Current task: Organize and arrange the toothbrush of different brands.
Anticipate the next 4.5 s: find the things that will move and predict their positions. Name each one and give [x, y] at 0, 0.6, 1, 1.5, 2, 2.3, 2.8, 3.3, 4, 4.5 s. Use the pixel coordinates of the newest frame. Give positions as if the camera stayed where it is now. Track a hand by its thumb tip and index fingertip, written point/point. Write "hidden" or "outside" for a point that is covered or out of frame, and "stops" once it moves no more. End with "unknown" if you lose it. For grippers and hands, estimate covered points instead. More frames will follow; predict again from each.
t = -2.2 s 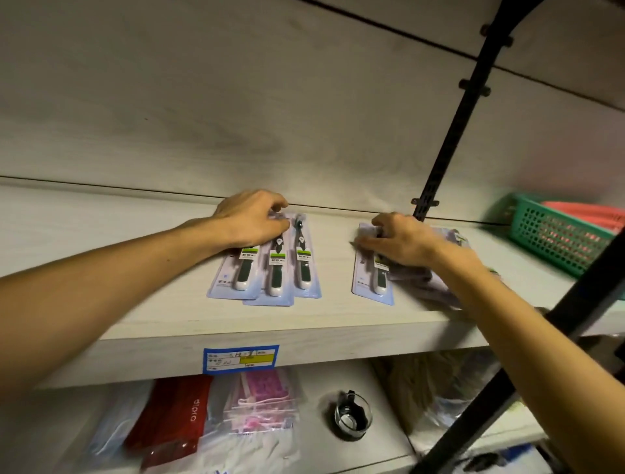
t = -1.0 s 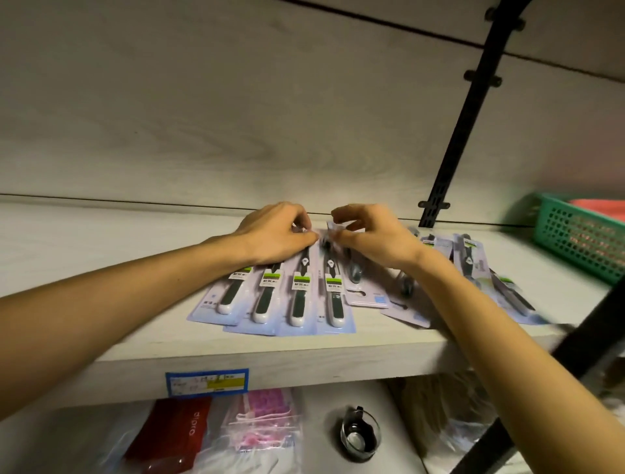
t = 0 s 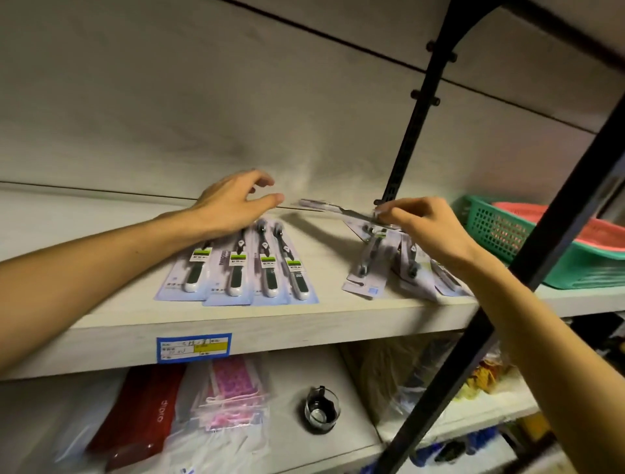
green toothbrush pack: [342, 212] [276, 234] [288, 215] [330, 262] [315, 266] stops
green toothbrush pack: [370, 259] [370, 259] [370, 259] [370, 259] [370, 259] [370, 259] [368, 270] [341, 221] [321, 226] [310, 243]
left hand: [283, 194]/[276, 183] [286, 216]/[282, 210] [280, 205]/[287, 200] [289, 234]/[275, 220] [289, 227]/[280, 225] [288, 230]/[281, 222] [315, 234]/[306, 229] [302, 191]/[309, 171] [316, 220]/[298, 211] [336, 221]/[308, 234]
right hand: [384, 215]/[373, 219] [320, 212]/[316, 214] [316, 191]/[320, 200] [313, 227]/[314, 227] [299, 226]/[300, 230] [346, 211]/[344, 212] [342, 273]/[357, 264] [352, 227]/[346, 226] [353, 231]/[348, 227] [336, 223]/[339, 232]

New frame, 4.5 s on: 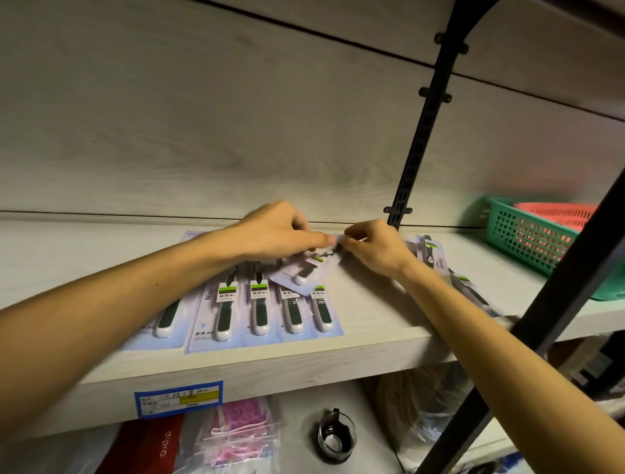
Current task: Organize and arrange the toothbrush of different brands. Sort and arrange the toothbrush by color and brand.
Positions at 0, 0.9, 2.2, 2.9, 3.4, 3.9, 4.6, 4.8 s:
green toothbrush pack: [314, 262] [344, 286] [351, 287] stops
green toothbrush pack: hidden [405, 261] [381, 243] [342, 249] [375, 277] [373, 281] stops
left hand: [341, 239]/[311, 253] [311, 243]/[302, 243] [323, 237]/[315, 210] [347, 254]/[320, 232] [355, 230]/[341, 229] [342, 246]/[331, 239] [343, 246]/[330, 236] [355, 240]/[344, 223]
right hand: [343, 236]/[347, 246] [334, 240]/[333, 253] [391, 256]/[383, 241] [370, 242]/[373, 234] [357, 229]/[361, 235] [354, 241]/[347, 235] [375, 225]/[368, 221] [410, 224]/[403, 222]

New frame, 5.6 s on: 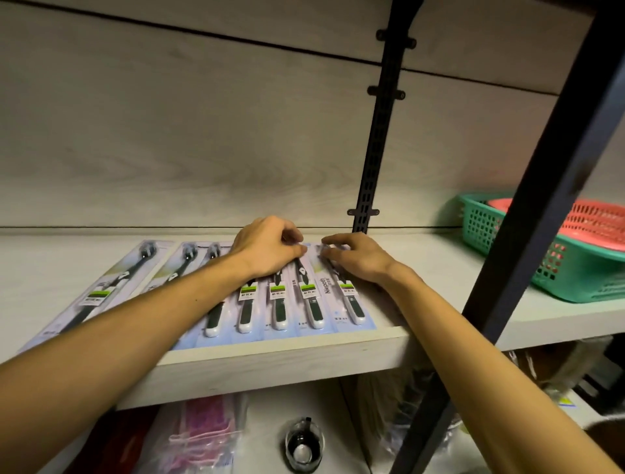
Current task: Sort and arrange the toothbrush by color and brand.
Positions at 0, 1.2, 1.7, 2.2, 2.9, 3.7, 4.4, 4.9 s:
green toothbrush pack: [101, 293] [101, 293] [117, 285] [125, 294] [98, 295] [129, 292] [150, 285] [135, 280]
green toothbrush pack: [164, 285] [164, 285] [173, 288] [183, 290] [151, 297] [154, 294] [168, 289] [168, 282]
green toothbrush pack: [193, 287] [193, 287] [202, 288] [210, 288] [203, 293] stops
green toothbrush pack: [221, 291] [221, 291] [193, 293] [237, 288] [258, 287] stops
green toothbrush pack: [248, 291] [248, 291] [223, 291] [263, 286] [285, 284] stops
green toothbrush pack: [345, 286] [342, 288] [306, 291] [332, 291] [332, 288] [332, 288] hidden hidden
green toothbrush pack: hidden [364, 289] [335, 289] [343, 290] [354, 292] [354, 292] hidden hidden
left hand: [306, 247]/[300, 239] [321, 241]/[321, 244] [222, 282]/[210, 259] [250, 279]/[227, 282] [105, 303]/[116, 278] [129, 289]/[139, 272] [177, 320]/[180, 276] [179, 286]/[150, 281]
right hand: [322, 249]/[322, 242] [325, 231]/[316, 238] [299, 264]/[308, 248] [289, 277]/[302, 255] [129, 322]/[176, 274] [148, 303]/[179, 293] [270, 270]/[293, 256] [277, 274]/[303, 276]

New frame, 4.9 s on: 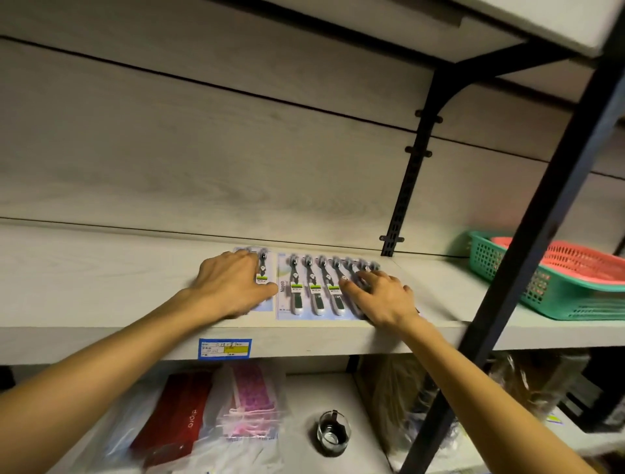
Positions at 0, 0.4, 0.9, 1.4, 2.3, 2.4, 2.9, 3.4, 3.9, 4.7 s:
green toothbrush pack: [234, 276] [255, 284] [262, 281] [289, 284] stops
green toothbrush pack: [262, 279] [277, 286] [282, 284] [310, 287] stops
green toothbrush pack: [296, 287] [296, 287] [306, 288] [332, 290] stops
green toothbrush pack: [351, 289] [351, 289] [356, 290] [379, 293] [369, 292] [368, 292] [362, 292] stops
green toothbrush pack: [367, 290] [368, 290] [374, 291] [394, 293] [385, 293] stops
green toothbrush pack: hidden hidden [393, 291] [413, 294] [405, 293] stops
left hand: [276, 281]/[254, 276] [291, 286]/[270, 281] [345, 308]/[316, 274] [383, 322]/[346, 277] [296, 317]/[271, 268] [238, 320]/[219, 272] outside outside outside outside
right hand: [344, 278]/[354, 283] [349, 274]/[355, 282] [361, 284]/[368, 268] [383, 292]/[385, 274] [337, 301]/[347, 268] [298, 304]/[311, 269] outside/[32, 300] outside outside outside

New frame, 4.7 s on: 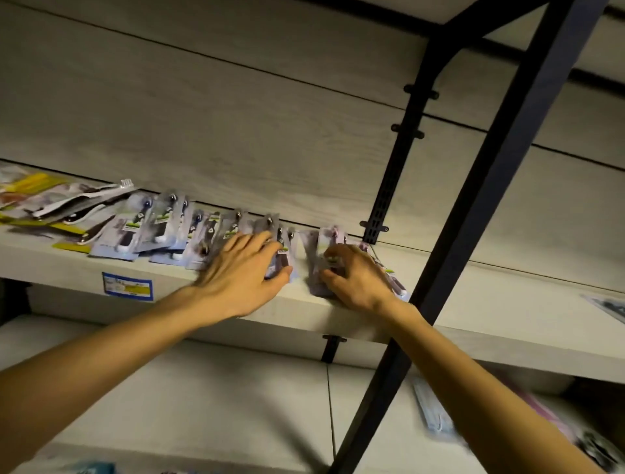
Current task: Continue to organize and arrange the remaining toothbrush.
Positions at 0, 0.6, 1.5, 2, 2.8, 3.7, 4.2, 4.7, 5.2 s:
purple toothbrush pack: hidden hidden [476, 300] [476, 299] [476, 299] [541, 314] [549, 288] [547, 294] [516, 302]
purple toothbrush pack: [330, 259] [352, 261] [406, 275] [401, 271] [401, 271] [481, 294] [497, 284] [481, 281] [492, 289]
purple toothbrush pack: [356, 264] [380, 266] [446, 291] [447, 289] [447, 289] [509, 309] [531, 309] stops
purple toothbrush pack: hidden hidden hidden hidden [443, 291] [490, 305] [516, 301] stops
left hand: [289, 267]/[280, 247] [306, 272]/[301, 249] [307, 270]/[302, 241] [312, 303]/[312, 273] [505, 335]/[481, 294] [523, 298]/[495, 290] [564, 284]/[518, 268] [534, 281]/[509, 265] [542, 284]/[529, 271]
right hand: [320, 270]/[325, 258] [329, 268]/[323, 254] [374, 276]/[403, 260] [352, 334]/[354, 291] [565, 358]/[551, 325] [562, 321]/[568, 324] [601, 294]/[595, 295] [611, 295]/[597, 290] [547, 278]/[544, 285]

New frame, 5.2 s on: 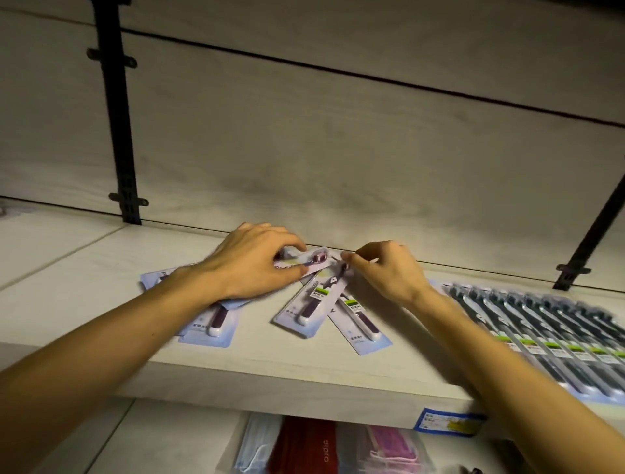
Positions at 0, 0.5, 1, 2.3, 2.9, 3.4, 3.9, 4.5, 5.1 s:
purple toothbrush pack: [318, 293] [318, 301] [319, 304] [357, 312] [374, 315] [378, 314] [378, 313] [351, 309] [351, 309]
purple toothbrush pack: [353, 307] [353, 307] [353, 307] [387, 317] [397, 318] [402, 318] [403, 318] [378, 314] [378, 314]
purple toothbrush pack: hidden hidden hidden [285, 295] [307, 301] [285, 299] [349, 308] [326, 304] [326, 304]
purple toothbrush pack: [273, 276] [267, 281] [245, 284] [215, 266] [215, 266] [215, 266] [215, 266] [222, 269] [241, 253]
purple toothbrush pack: [223, 308] [223, 308] [223, 308] [223, 308] [223, 308] [223, 308] [223, 308] [223, 308] [267, 307]
purple toothbrush pack: [186, 279] [186, 279] [186, 279] [186, 279] [186, 279] [186, 279] [186, 279] [186, 279] [226, 299]
left hand: [307, 264]/[307, 247] [312, 270]/[310, 262] [293, 252]/[287, 238] [355, 281]/[336, 274] [375, 280]/[358, 275] [333, 273]/[335, 265] [371, 270]/[365, 262] [254, 267]/[247, 242] [272, 246]/[261, 223]
right hand: [342, 256]/[355, 266] [337, 262]/[342, 261] [303, 255]/[305, 244] [384, 306]/[383, 310] [399, 285]/[386, 269] [376, 284]/[377, 275] [390, 274]/[386, 262] [329, 277]/[338, 263] [320, 270]/[332, 253]

